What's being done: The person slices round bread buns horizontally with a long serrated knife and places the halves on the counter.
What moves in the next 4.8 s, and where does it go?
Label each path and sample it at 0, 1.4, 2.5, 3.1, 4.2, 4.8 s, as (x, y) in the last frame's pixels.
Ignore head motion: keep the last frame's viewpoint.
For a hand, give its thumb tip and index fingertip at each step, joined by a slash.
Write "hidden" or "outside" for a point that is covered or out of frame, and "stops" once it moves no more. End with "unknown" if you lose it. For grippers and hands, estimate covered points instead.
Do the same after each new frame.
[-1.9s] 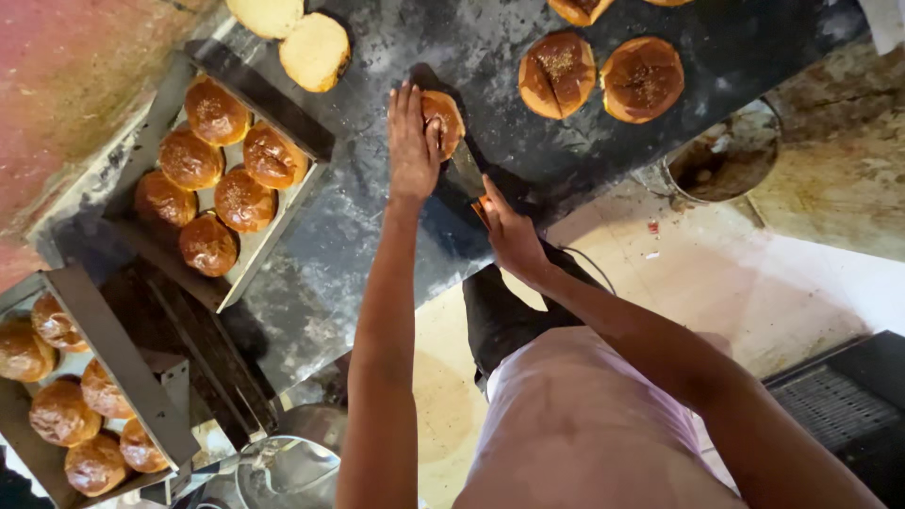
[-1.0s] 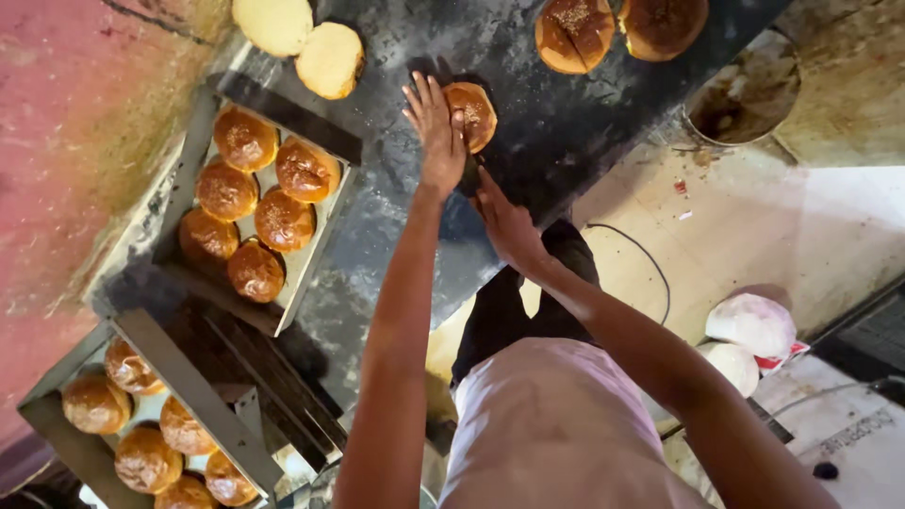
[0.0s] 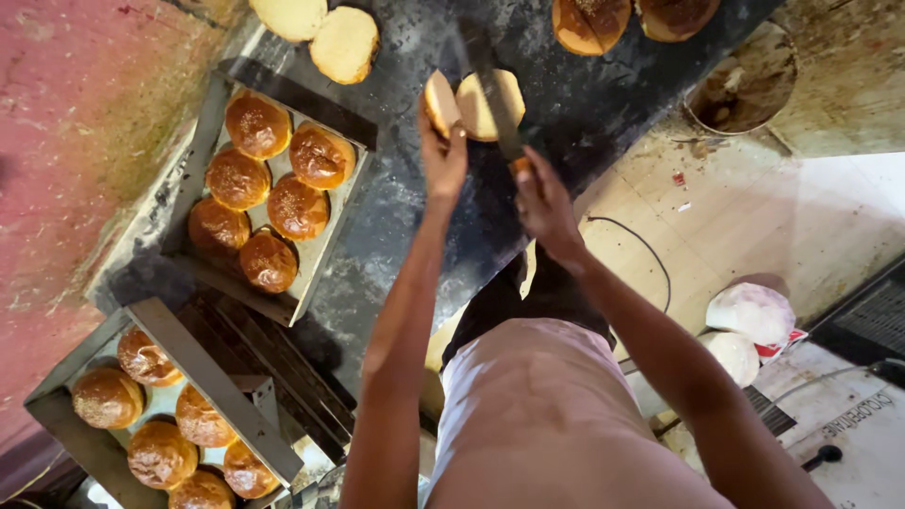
long serrated knife: (496, 102) outside (835, 18) (573, 83) (538, 101) (520, 140)
round glazed bun: (475, 105) outside outside stops
round glazed bun: outside outside outside (495, 113) stops
left hand: (460, 124)/(422, 93) outside outside (491, 102)/(453, 92) (513, 109)/(502, 77) (504, 109)/(490, 74)
right hand: (523, 177)/(522, 154) outside (804, 146)/(800, 132) (605, 161)/(611, 121) (559, 173)/(564, 145) (537, 176)/(537, 145)

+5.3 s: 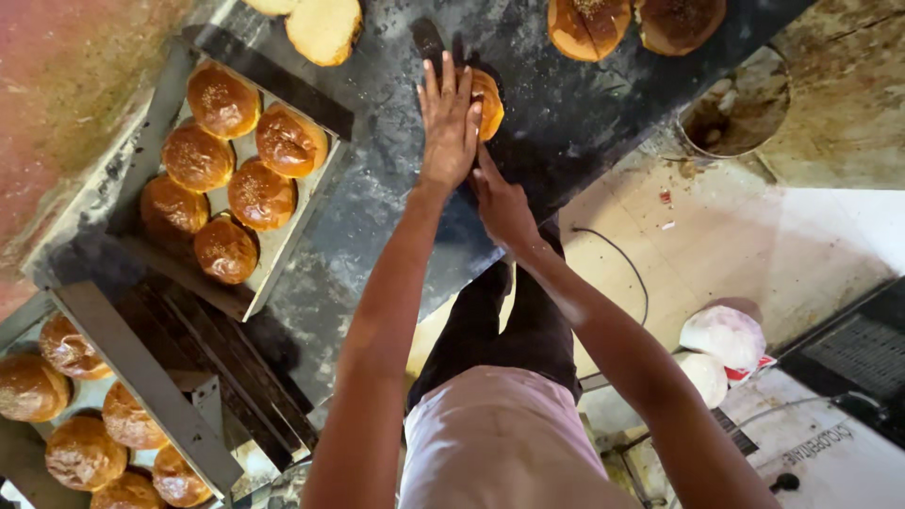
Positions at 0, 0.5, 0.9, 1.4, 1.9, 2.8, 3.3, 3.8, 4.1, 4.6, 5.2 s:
long serrated knife: (460, 116) (457, 119) (451, 117) (471, 106) outside outside outside outside outside outside (691, 14)
round glazed bun: (474, 105) (466, 101) (466, 101) (483, 81) (501, 55) outside outside outside stops
glazed sesame bun: (588, 24) (588, 24) (588, 24) (588, 24) (588, 24) (588, 24) (588, 24) (588, 24) (588, 24) (604, 5) (559, 49)
left hand: (475, 102)/(467, 65) (483, 111)/(416, 87) (479, 114)/(413, 86) (477, 115)/(429, 82) (510, 88)/(450, 44) outside outside outside outside (617, 13)/outside (574, 53)/(540, 37)
right hand: (479, 173)/(482, 137) (487, 184)/(487, 148) (481, 186)/(486, 150) (507, 170)/(509, 137) (602, 80)/(604, 48) (638, 42)/(648, 18) (635, 42)/(644, 23) (664, 24)/(659, 12) (778, 46)/(766, 29) (805, 99)/(792, 86) (717, 120)/(710, 109)

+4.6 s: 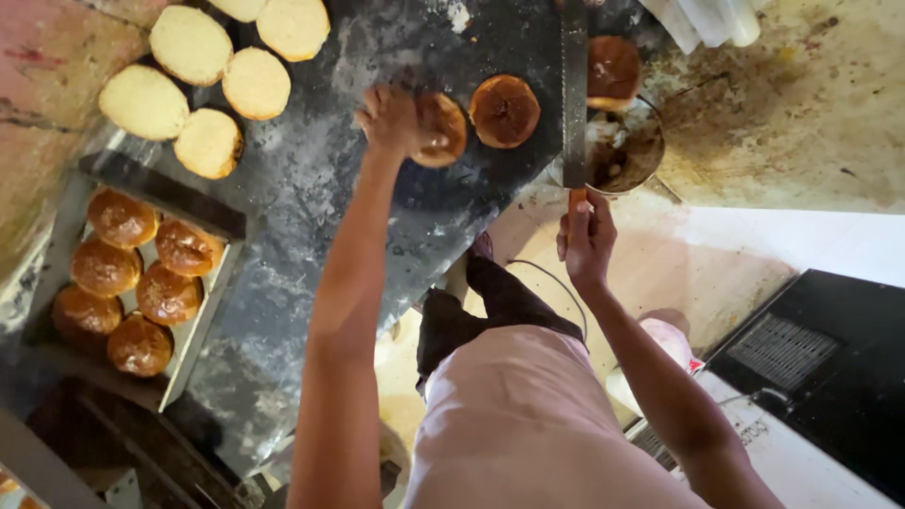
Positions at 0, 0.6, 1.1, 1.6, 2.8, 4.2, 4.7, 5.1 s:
long serrated knife: (574, 106) (474, 156) (421, 212) (362, 211) (322, 218) (381, 284) (391, 295) (373, 303)
glazed sesame bun: (434, 130) (383, 194) (385, 234) (337, 228) (333, 221) (352, 259) (366, 258) (339, 260)
left hand: (443, 138)/(404, 87) (386, 203)/(363, 188) (414, 260)/(386, 215) (347, 235)/(321, 202) (345, 231)/(319, 200) (362, 265)/(351, 225) (380, 257)/(380, 230) (376, 284)/(354, 243)
right hand: (582, 204)/(576, 190) (517, 231)/(514, 220) (457, 277)/(460, 243) (390, 281)/(398, 250) (355, 283)/(359, 253) (395, 304)/(392, 277) (405, 315)/(405, 288) (391, 326)/(389, 298)

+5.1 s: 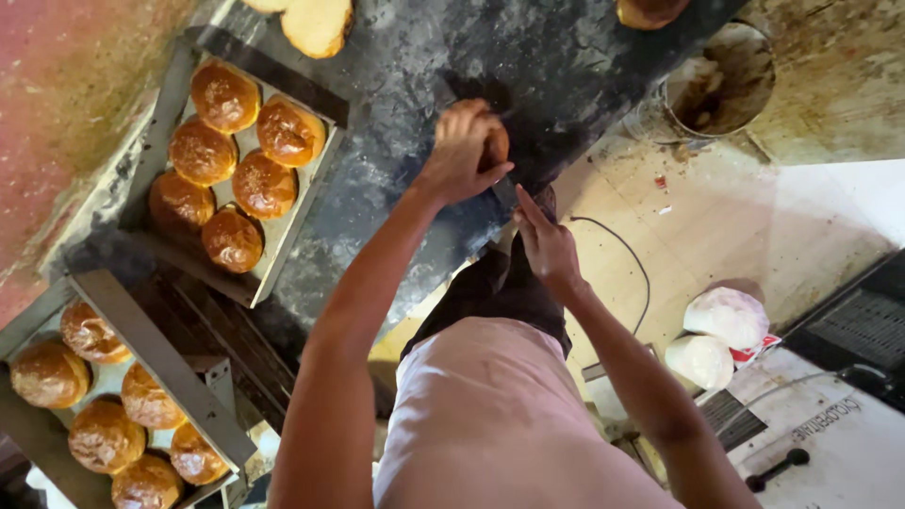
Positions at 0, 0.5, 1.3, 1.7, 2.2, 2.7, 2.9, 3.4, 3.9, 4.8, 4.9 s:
long serrated knife: (505, 188) (494, 185) (463, 183) (476, 188) (470, 173) (459, 168) (475, 209) (554, 144) (629, 45) (647, 27) (650, 26)
glazed sesame bun: (478, 137) (466, 154) (442, 158) (436, 152) (439, 139) (435, 133) (437, 126) (435, 106) (380, 133) (458, 68) (456, 70)
left hand: (510, 170)/(497, 121) (455, 156)/(483, 130) (443, 182)/(455, 153) (451, 167)/(451, 142) (445, 153)/(449, 127) (444, 141)/(446, 119) (438, 130)/(444, 101) (462, 141)/(408, 65) (379, 141)/(362, 130) (486, 96)/(413, 33) (487, 95)/(423, 32)
right hand: (520, 216)/(524, 186) (519, 229)/(504, 190) (498, 227)/(474, 186) (510, 232)/(488, 195) (510, 223)/(485, 182) (502, 224)/(483, 188) (535, 271)/(527, 237) (606, 223)/(611, 192) (667, 141)/(672, 107) (709, 120)/(714, 82) (711, 119)/(717, 81)

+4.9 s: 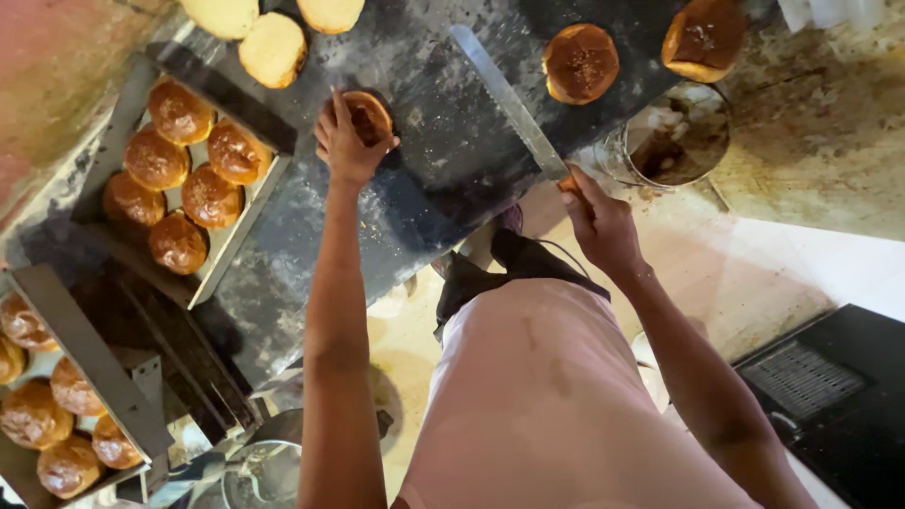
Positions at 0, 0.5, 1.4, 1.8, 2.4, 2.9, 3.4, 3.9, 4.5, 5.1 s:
long serrated knife: (512, 109) (523, 124) (648, 104) (468, 122) (389, 131) (386, 118) (415, 141) (396, 117) (419, 158) (424, 171)
glazed sesame bun: (361, 122) (394, 77) (489, 24) stops
round glazed bun: (580, 64) (580, 64) (531, 97) (386, 141) (383, 147) (388, 144) (389, 150) (388, 148) (394, 145) (397, 147)
left hand: (396, 144)/(326, 86) (413, 117)/(410, 55) (536, 98)/(533, 66) (369, 136)/(356, 119) (401, 154)/(366, 124) (398, 155)/(368, 123) (389, 145)/(363, 118) (392, 145)/(366, 116) stops
right hand: (567, 197)/(572, 163) (572, 210)/(577, 183) (642, 205)/(634, 190) (523, 195)/(522, 162) (441, 182)/(434, 156) (437, 167)/(429, 143) (467, 187)/(459, 159) (444, 173)/(438, 145) (453, 183)/(440, 154) (458, 194)/(441, 164)

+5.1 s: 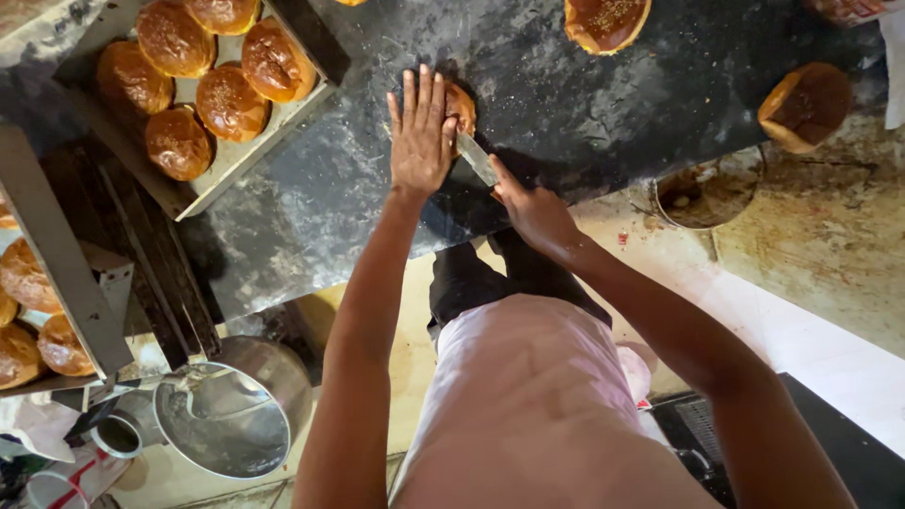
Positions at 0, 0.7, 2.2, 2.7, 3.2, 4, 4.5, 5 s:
long serrated knife: (472, 156) (460, 173) (416, 206) (405, 210) (391, 213) (394, 206) (535, 179) (586, 105)
round glazed bun: (445, 116) (446, 127) (400, 166) (386, 172) (375, 178) (369, 167) (417, 111) (438, 96)
left hand: (452, 116)/(436, 73) (458, 123)/(451, 78) (379, 155)/(409, 149) (381, 168)/(391, 162) (373, 187)/(377, 178) (365, 168)/(367, 159) (419, 115)/(448, 60) (422, 133)/(432, 45)
right hand: (500, 191)/(493, 154) (475, 210)/(476, 175) (441, 265)/(430, 224) (433, 273)/(420, 229) (426, 272)/(403, 233) (429, 264)/(412, 230) (525, 268)/(544, 239) (579, 196)/(600, 163)

